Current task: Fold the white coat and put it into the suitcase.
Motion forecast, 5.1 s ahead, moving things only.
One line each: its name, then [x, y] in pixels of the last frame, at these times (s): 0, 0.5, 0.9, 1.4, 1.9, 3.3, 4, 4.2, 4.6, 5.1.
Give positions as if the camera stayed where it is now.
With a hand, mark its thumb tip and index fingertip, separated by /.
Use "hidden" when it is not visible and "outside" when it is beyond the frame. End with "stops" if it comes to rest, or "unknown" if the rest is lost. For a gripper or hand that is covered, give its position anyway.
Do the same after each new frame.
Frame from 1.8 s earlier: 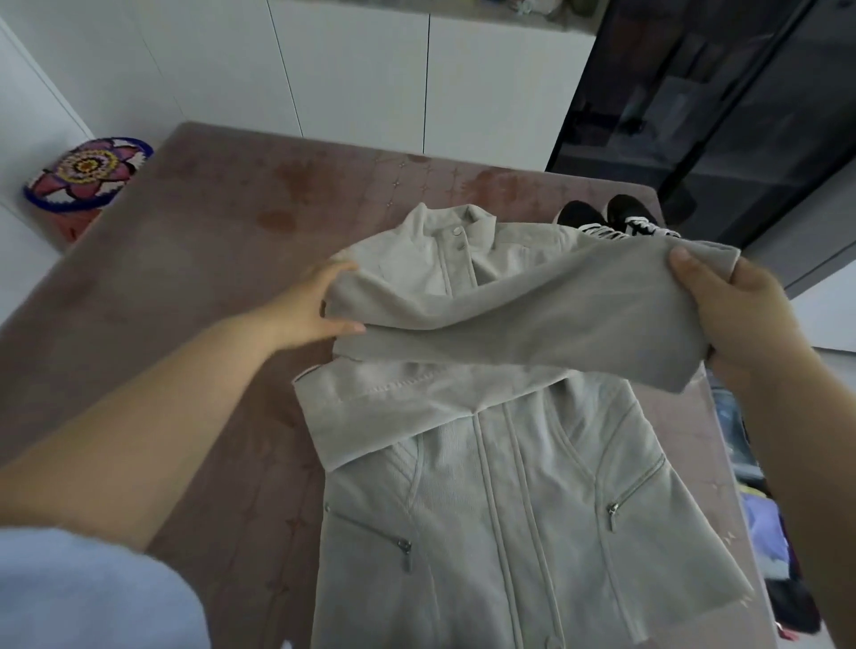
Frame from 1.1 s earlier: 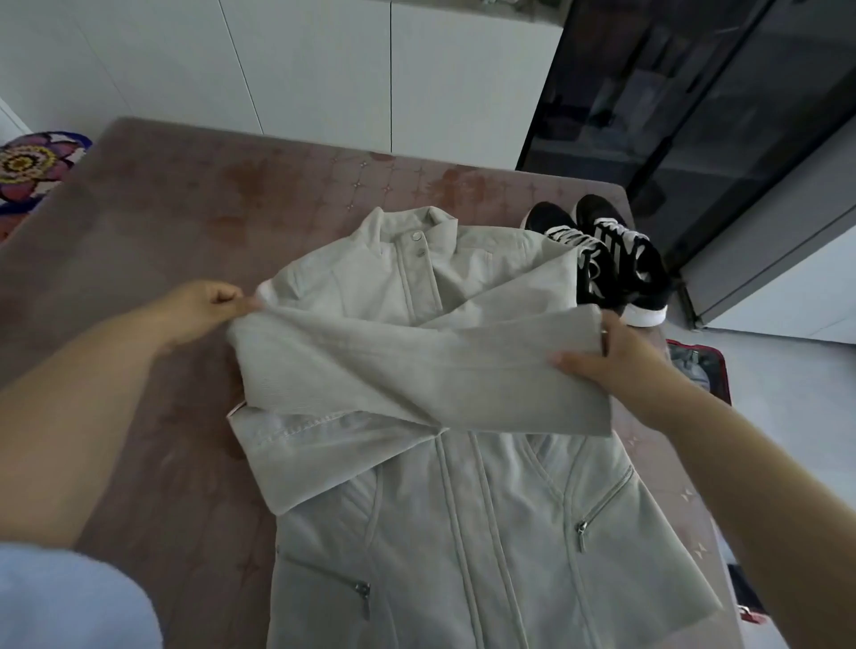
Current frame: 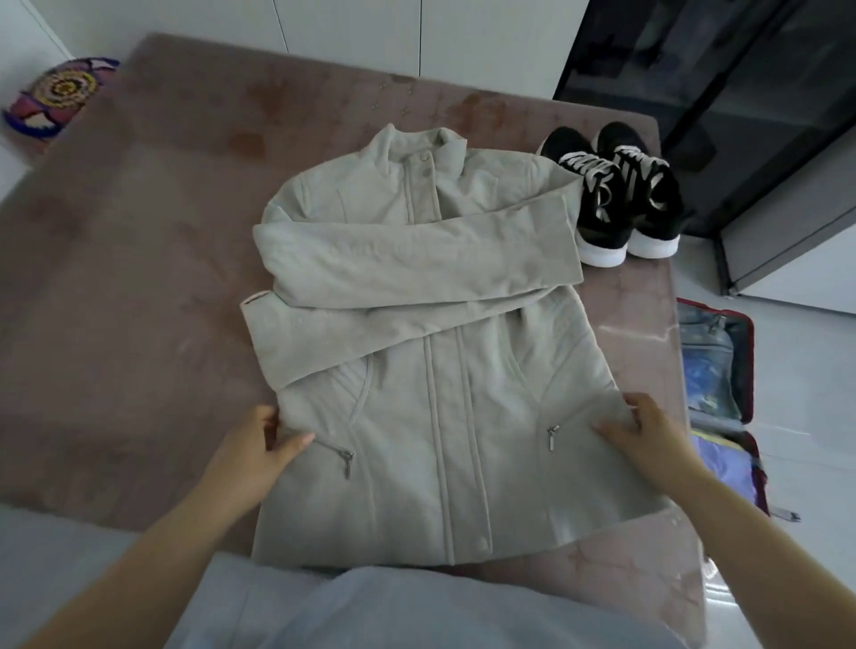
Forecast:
white coat: [439, 341] [430, 315] [416, 299] [417, 300] [421, 306] [415, 384] [390, 377] [394, 372] [328, 336] [279, 358]
left hand: [314, 431]/[294, 419] [290, 370]/[262, 361] [291, 354]/[268, 341] [337, 159]/[315, 125] [342, 149]/[325, 151] [350, 340]/[334, 299] [513, 386]/[504, 339] [524, 353]/[504, 328] [164, 262]/[284, 294] [244, 296]/[186, 283]
right hand: [590, 425]/[612, 410] [573, 397]/[598, 395] [550, 388]/[578, 360] [504, 168]/[524, 143] [506, 142]/[511, 133] [486, 413]/[511, 359] [557, 413]/[598, 414] [555, 403]/[559, 383] [262, 391]/[275, 323] [221, 471]/[242, 408]

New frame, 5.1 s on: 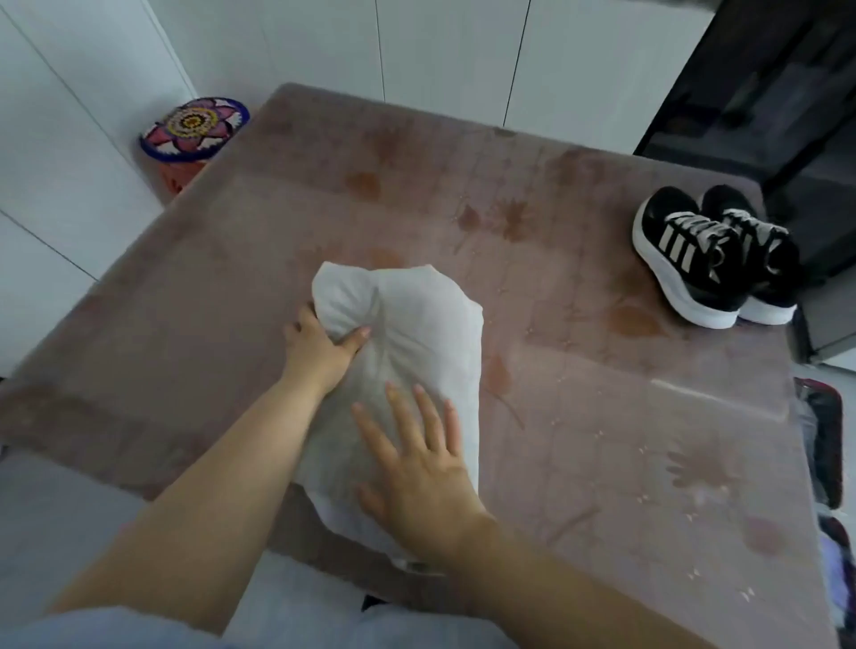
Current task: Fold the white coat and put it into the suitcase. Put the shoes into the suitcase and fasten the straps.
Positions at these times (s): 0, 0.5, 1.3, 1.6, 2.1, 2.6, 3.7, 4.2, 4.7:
white coat: [399, 388] [399, 423] [574, 519] [710, 599] outside outside [800, 566] stops
left hand: [369, 326]/[314, 308] [372, 338]/[354, 294] [615, 502]/[534, 483] outside/[743, 578] outside outside [840, 574]/[846, 539] outside [849, 347]/[803, 293]
right hand: [355, 494]/[367, 434] [405, 372]/[418, 319] [741, 602]/[738, 607] outside outside outside [851, 595]/outside outside outside

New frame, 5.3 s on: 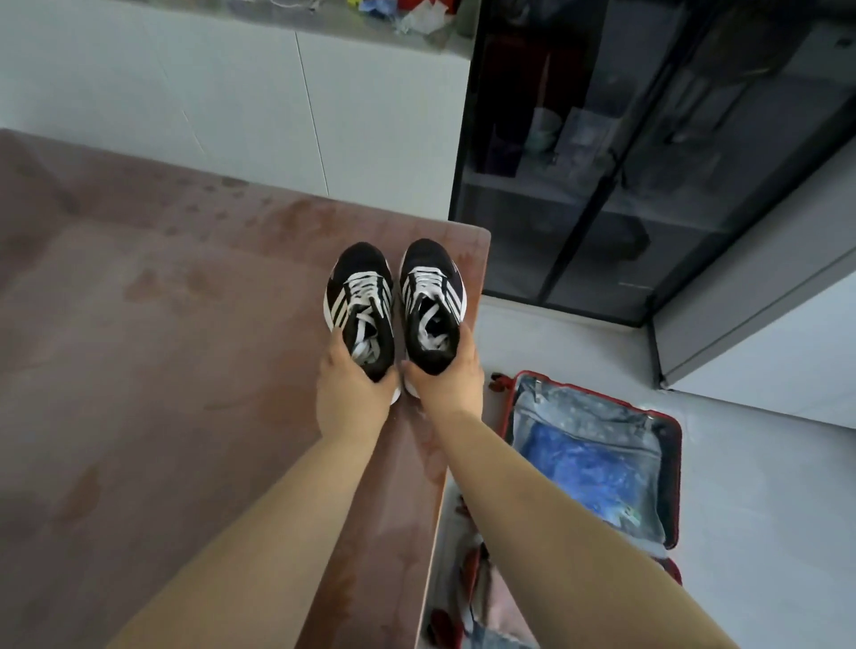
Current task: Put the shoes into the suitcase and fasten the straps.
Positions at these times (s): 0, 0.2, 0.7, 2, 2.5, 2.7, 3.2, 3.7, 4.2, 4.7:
black sneaker with white stripes: [361, 310] [361, 312] [495, 363] outside outside outside outside stops
black sneaker with white stripes: [432, 305] [433, 308] [604, 421] outside outside outside outside outside outside outside
left hand: [396, 365]/[341, 327] [396, 361]/[350, 339] [524, 425]/[478, 382] [506, 637]/[497, 601] outside/[523, 628] outside outside outside/[622, 617] [614, 633]/[639, 591] [605, 633]/[627, 588]
right hand: [402, 359]/[452, 321] [416, 356]/[458, 320] [632, 478]/[658, 442] outside outside outside outside outside outside/[661, 636] outside

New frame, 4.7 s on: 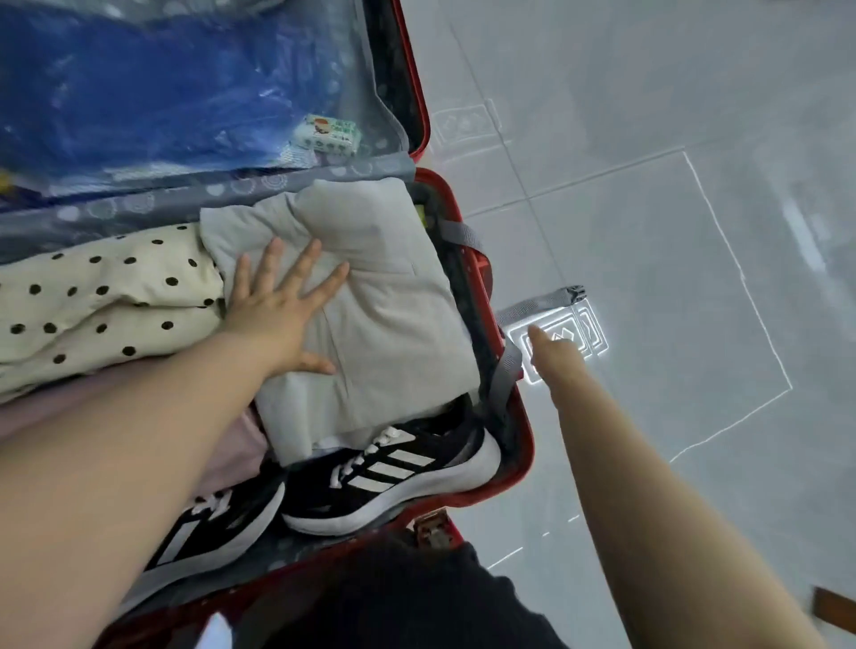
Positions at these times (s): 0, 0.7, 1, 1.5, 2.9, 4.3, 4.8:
white coat: [354, 308] [332, 305] stops
grey strap with buckle prong: [538, 306] [494, 211] [263, 316] [191, 376] [221, 358] [260, 359] [231, 372]
grey strap with buckle socket: outside outside outside outside [54, 432] [32, 436] [45, 428]
left hand: [343, 365]/[344, 257] [288, 399]/[291, 312] outside outside [95, 475]/[66, 386] [75, 424]/[92, 386] [78, 393]/[60, 336]
right hand: [531, 334]/[531, 359] [464, 187]/[436, 175] [241, 310]/[182, 324] [111, 434]/[103, 407] [140, 414]/[119, 379] [99, 440]/[88, 381] [156, 407]/[137, 305]

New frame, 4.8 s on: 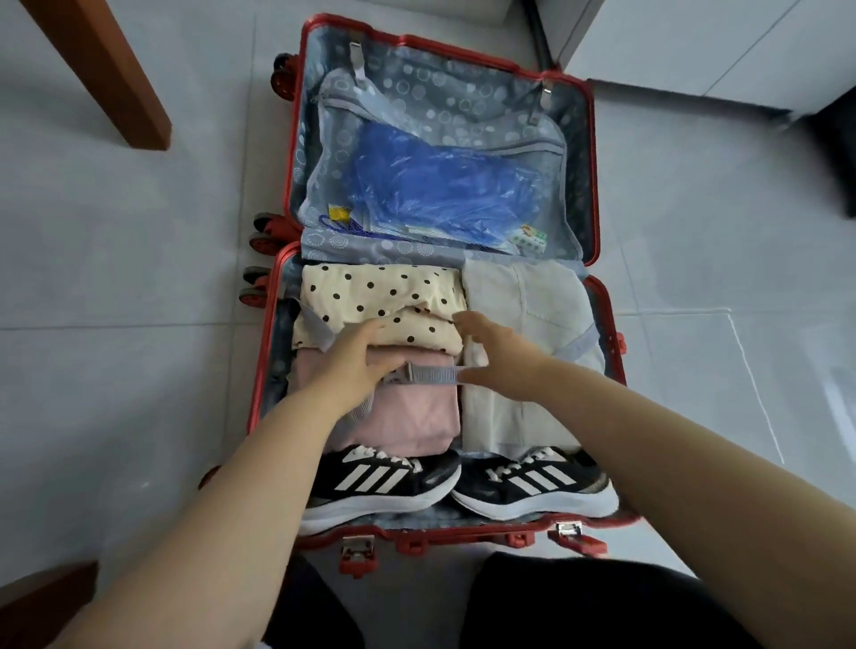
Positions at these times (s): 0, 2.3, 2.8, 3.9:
red hard-shell suitcase: [439, 265] [508, 178] [533, 224] [442, 363]
grey strap with buckle prong: [461, 373] [499, 378] [499, 378] hidden
left hand: [399, 355]/[388, 318] outside [563, 249]/[510, 75] [383, 540]/[406, 481]
right hand: [454, 377]/[452, 313] [709, 165]/[701, 166] [672, 221]/[779, 45] [487, 527]/[516, 475]

